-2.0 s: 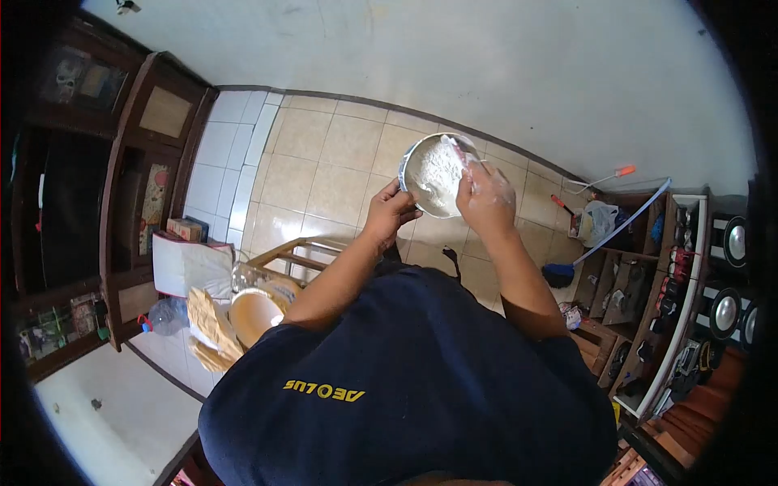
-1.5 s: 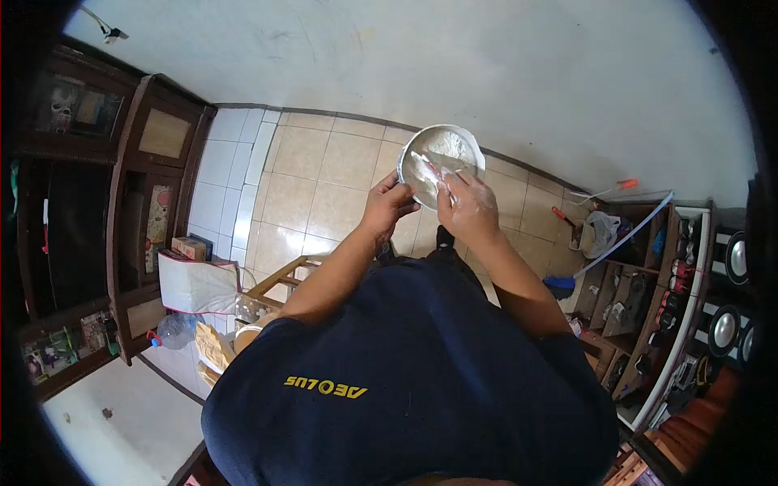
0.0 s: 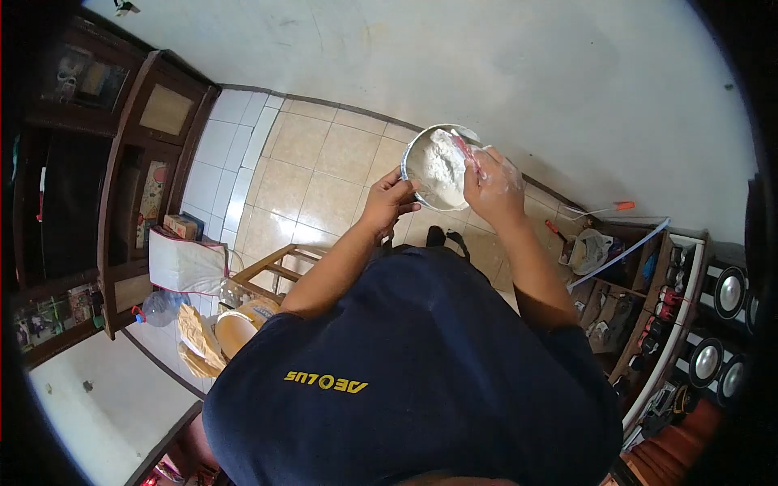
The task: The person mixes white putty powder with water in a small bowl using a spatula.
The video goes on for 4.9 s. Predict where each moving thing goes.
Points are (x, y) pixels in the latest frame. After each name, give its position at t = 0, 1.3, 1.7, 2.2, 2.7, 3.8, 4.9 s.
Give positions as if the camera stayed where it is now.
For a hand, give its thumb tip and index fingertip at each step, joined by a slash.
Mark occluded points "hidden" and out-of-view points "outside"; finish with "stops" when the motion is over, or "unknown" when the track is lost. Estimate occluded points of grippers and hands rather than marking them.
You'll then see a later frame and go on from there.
small blue-and-white bowl: (441, 168) (432, 176) (419, 187) (409, 206) (410, 205) (410, 176) (403, 158)
red-handled putty spatula: (462, 148) (462, 155) (421, 188) (405, 200) (407, 212) (414, 166) (404, 139)
left hand: (415, 182)/(417, 170) (402, 179)/(407, 165) (383, 194)/(392, 180) (372, 212)/(381, 194) (373, 206)/(381, 192) (378, 185)/(385, 175) (401, 199)/(387, 161)
right hand: (472, 164)/(471, 157) (466, 174)/(469, 170) (437, 196)/(442, 192) (422, 211)/(424, 205) (426, 222)/(429, 217) (426, 187)/(426, 176) (416, 159)/(419, 150)

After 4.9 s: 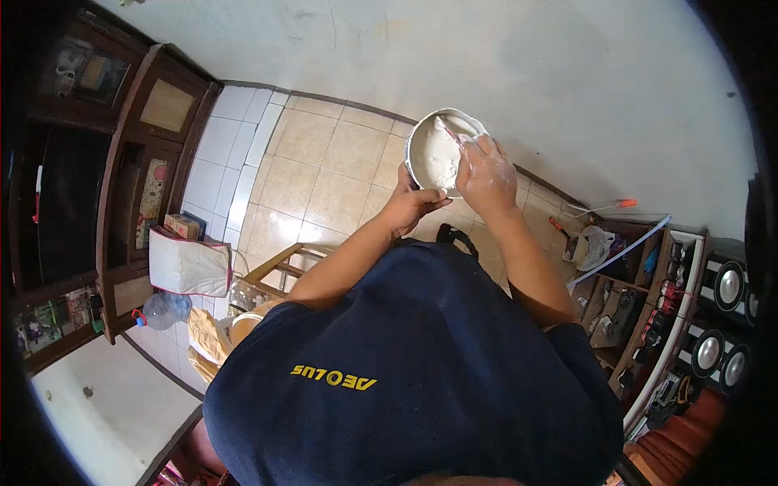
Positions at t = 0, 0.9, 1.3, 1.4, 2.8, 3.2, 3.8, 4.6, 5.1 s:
small blue-and-white bowl: (442, 153) (442, 154) (441, 154) (439, 156) (414, 148) (396, 136) (398, 147) (389, 168) (391, 169)
red-handled putty spatula: (451, 134) (464, 129) (432, 157) (450, 148) (421, 128) (394, 139) (393, 143) (390, 164) (384, 150)
left hand: (442, 194)/(424, 156) (443, 195)/(423, 162) (438, 195)/(416, 161) (435, 199)/(414, 164) (395, 179)/(384, 137) (375, 168)/(367, 130) (374, 180)/(370, 137) (350, 182)/(366, 150) (348, 162)/(373, 138)
right hand: (464, 154)/(465, 146) (471, 150)/(472, 141) (449, 170)/(447, 160) (461, 163)/(462, 157) (441, 138)/(442, 135) (415, 145)/(419, 143) (420, 152)/(420, 148) (410, 169)/(415, 168) (402, 169)/(411, 169)

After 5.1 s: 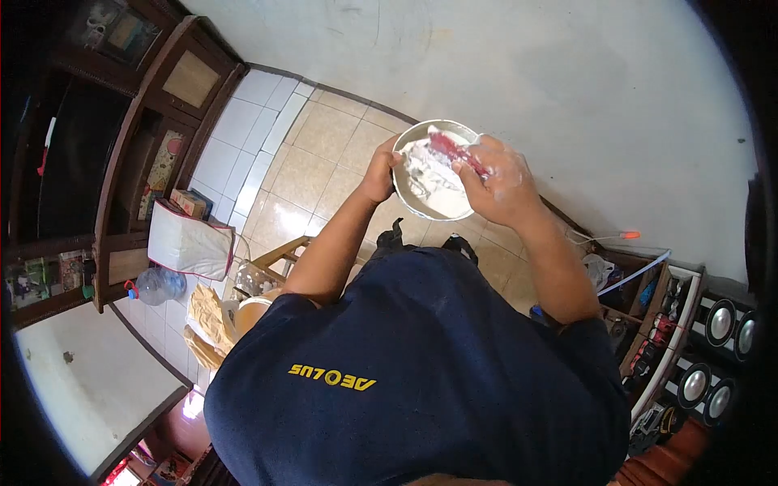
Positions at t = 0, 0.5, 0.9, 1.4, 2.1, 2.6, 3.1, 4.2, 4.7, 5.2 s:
small blue-and-white bowl: (436, 169) (437, 163) (433, 158) (435, 155) (428, 147) (437, 143) (432, 137) (418, 136) (412, 138) (409, 112)
red-handled putty spatula: (446, 148) (439, 148) (454, 136) (431, 151) (467, 123) (432, 153) (424, 154) (420, 131) (417, 127) (417, 80)
left hand: (398, 156)/(421, 137) (398, 158)/(412, 134) (395, 157)/(409, 132) (398, 164)/(402, 139) (399, 165)/(397, 138) (408, 167)/(400, 138) (416, 168)/(395, 139) (404, 175)/(389, 147) (391, 167)/(382, 146) (380, 112)/(384, 106)
right hand: (462, 168)/(468, 170) (450, 161)/(458, 162) (459, 151)/(464, 157) (451, 160)/(454, 165) (469, 138)/(473, 140) (445, 162)/(446, 160) (438, 165)/(440, 166) (437, 145)/(437, 145) (427, 139)/(437, 136) (426, 85)/(431, 83)

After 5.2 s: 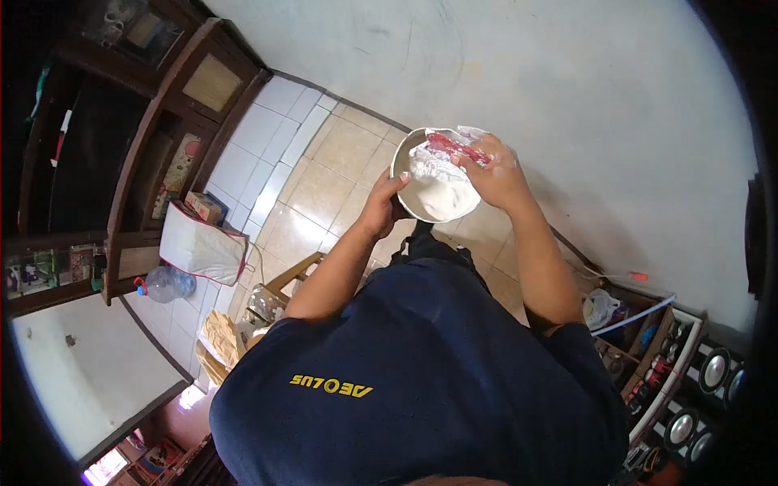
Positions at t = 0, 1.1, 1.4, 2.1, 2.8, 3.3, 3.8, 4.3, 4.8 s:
small blue-and-white bowl: (436, 175) (385, 46) (364, 43) (351, 37) (356, 43) (354, 40) (350, 44) (352, 46) (350, 51)
red-handled putty spatula: (449, 146) (409, 14) (383, 18) (346, 9) (344, 14) (357, 4) (336, 19) (322, 35) (350, 17)
left hand: (407, 177)/(410, 162) (366, 55)/(368, 47) (347, 51)/(351, 45) (330, 48)/(337, 39) (335, 53)/(341, 45) (336, 54)/(339, 43) (330, 60)/(334, 46) (332, 64)/(335, 48) (333, 68)/(336, 53)
right hand: (458, 155)/(463, 149) (410, 23)/(415, 32) (383, 27)/(388, 34) (352, 17)/(355, 17) (348, 23)/(349, 24) (359, 11)/(363, 11) (340, 26)/(344, 29) (332, 39)/(336, 40) (351, 25)/(356, 28)

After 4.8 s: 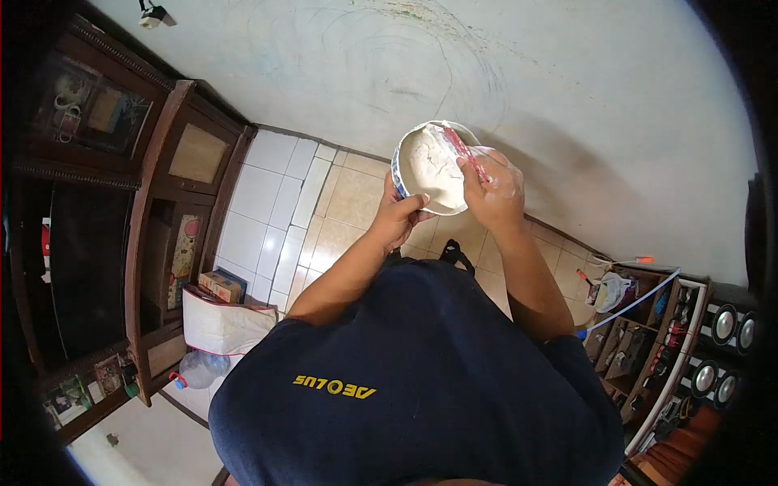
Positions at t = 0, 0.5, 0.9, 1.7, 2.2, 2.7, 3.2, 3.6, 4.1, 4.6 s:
small blue-and-white bowl: (435, 168) (437, 167) (441, 166) (430, 183) (430, 180) (431, 190) (431, 207) (424, 201) (427, 198) (428, 185)
red-handled putty spatula: (457, 145) (472, 140) (470, 139) (439, 174) (434, 167) (434, 182) (421, 200) (429, 193) (444, 167) (449, 158)
left hand: (426, 197)/(411, 164) (428, 197)/(411, 164) (429, 193)/(415, 161) (395, 161)/(414, 157) (403, 154)/(420, 153) (413, 149)/(429, 158) (424, 162)/(437, 175) (415, 156)/(426, 171) (410, 159)/(427, 166) (398, 169)/(410, 158)
right hand: (464, 161)/(466, 161) (476, 161)/(476, 160) (479, 155)/(484, 156) (454, 183)/(452, 167) (451, 183)/(448, 166) (455, 178)/(452, 165) (446, 201)/(436, 192) (454, 193)/(449, 183) (454, 181)/(454, 166) (450, 180)/(451, 170)

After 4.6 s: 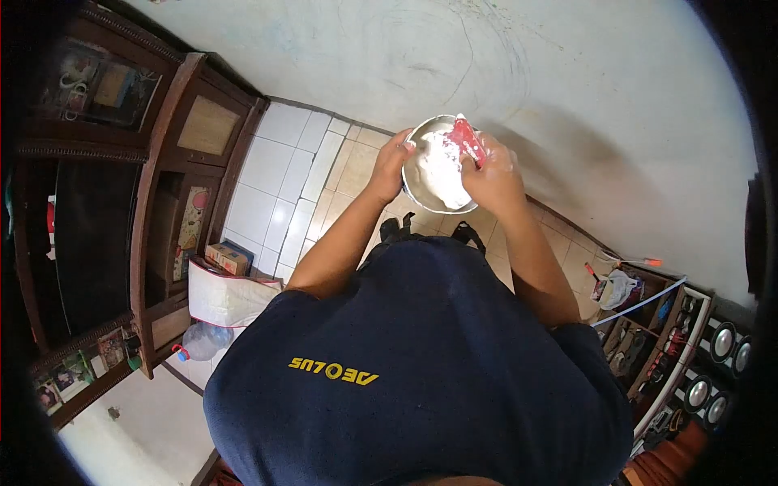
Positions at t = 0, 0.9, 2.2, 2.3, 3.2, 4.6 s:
small blue-and-white bowl: (442, 164) (440, 152) (434, 124) (434, 124) (439, 132) (448, 137)
red-handled putty spatula: (466, 137) (464, 128) (450, 107) (446, 107) (479, 105) (447, 136)
left hand: (411, 145)/(425, 135) (422, 172)/(410, 145) (439, 162)/(413, 133) (437, 162)/(411, 133) (439, 170)/(413, 138) (446, 177)/(419, 143)
right hand: (466, 160)/(468, 150) (463, 144)/(472, 136) (455, 127)/(461, 110) (452, 126)/(457, 108) (476, 127)/(486, 113) (457, 148)/(464, 144)

